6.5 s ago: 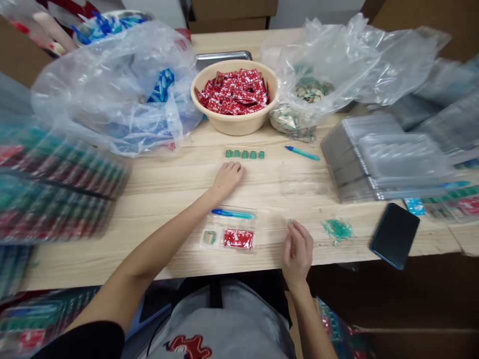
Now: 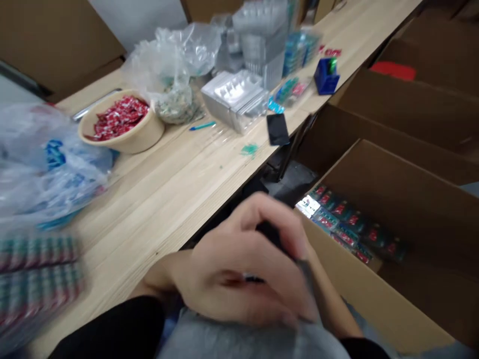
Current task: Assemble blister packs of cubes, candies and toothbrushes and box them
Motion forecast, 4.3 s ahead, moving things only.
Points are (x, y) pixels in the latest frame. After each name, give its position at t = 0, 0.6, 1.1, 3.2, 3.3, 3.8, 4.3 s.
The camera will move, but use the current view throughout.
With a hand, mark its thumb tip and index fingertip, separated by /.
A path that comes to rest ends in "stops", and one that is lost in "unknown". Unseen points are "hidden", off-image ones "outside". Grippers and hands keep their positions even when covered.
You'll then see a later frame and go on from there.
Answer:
open cardboard box of blister packs: (389, 249) (403, 249) (410, 248) (380, 218) (380, 214) (363, 204) (347, 195)
blue and teal pen-like toothbrush: hidden hidden hidden (279, 198) (279, 198) (272, 201) (267, 210)

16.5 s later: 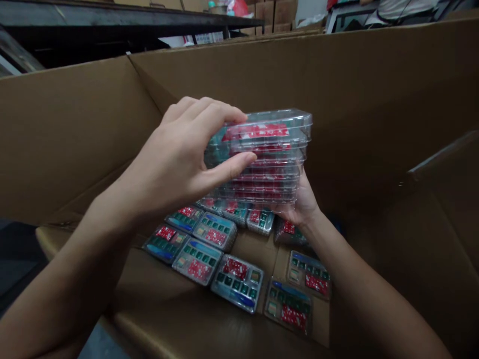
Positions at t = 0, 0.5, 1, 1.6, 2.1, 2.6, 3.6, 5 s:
stack of filled blister packs: (258, 160) (265, 152) (271, 149) (273, 145) (257, 204) (245, 251) (251, 250) (251, 245)
left hand: (253, 153)/(244, 124) (260, 174)/(254, 110) (262, 190)/(251, 98) (264, 218)/(263, 96) (246, 226)/(257, 205) (231, 263)/(248, 257) (239, 256)/(254, 254) unknown
right hand: (288, 151)/(257, 153) (292, 145)/(256, 142) (295, 140)/(261, 140) (301, 136)/(264, 139) (272, 199)/(253, 205) (267, 234)/(253, 241) (263, 245)/(261, 248) unknown

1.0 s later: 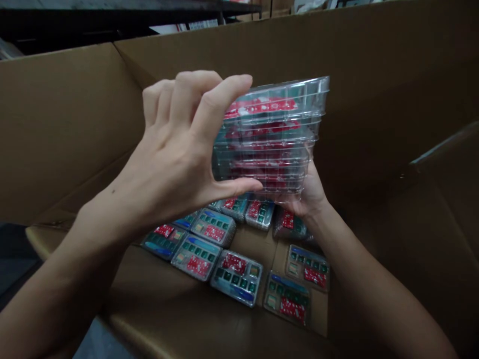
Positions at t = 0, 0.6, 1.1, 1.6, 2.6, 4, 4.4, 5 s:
stack of filled blister packs: (268, 140) (270, 136) (255, 199) (244, 247) (251, 245) (250, 240) stops
stack of filled blister packs: (259, 212) (259, 212) (259, 212) (259, 212) (259, 212) hidden (237, 198) (237, 197)
left hand: (259, 184)/(244, 81) (261, 214)/(258, 76) (244, 222)/(255, 201) (230, 259)/(247, 252) (239, 251)/(253, 249) unknown
right hand: (294, 131)/(258, 131) (300, 126)/(261, 130) (271, 194)/(251, 201) (266, 229)/(253, 236) (263, 240)/(260, 243) unknown

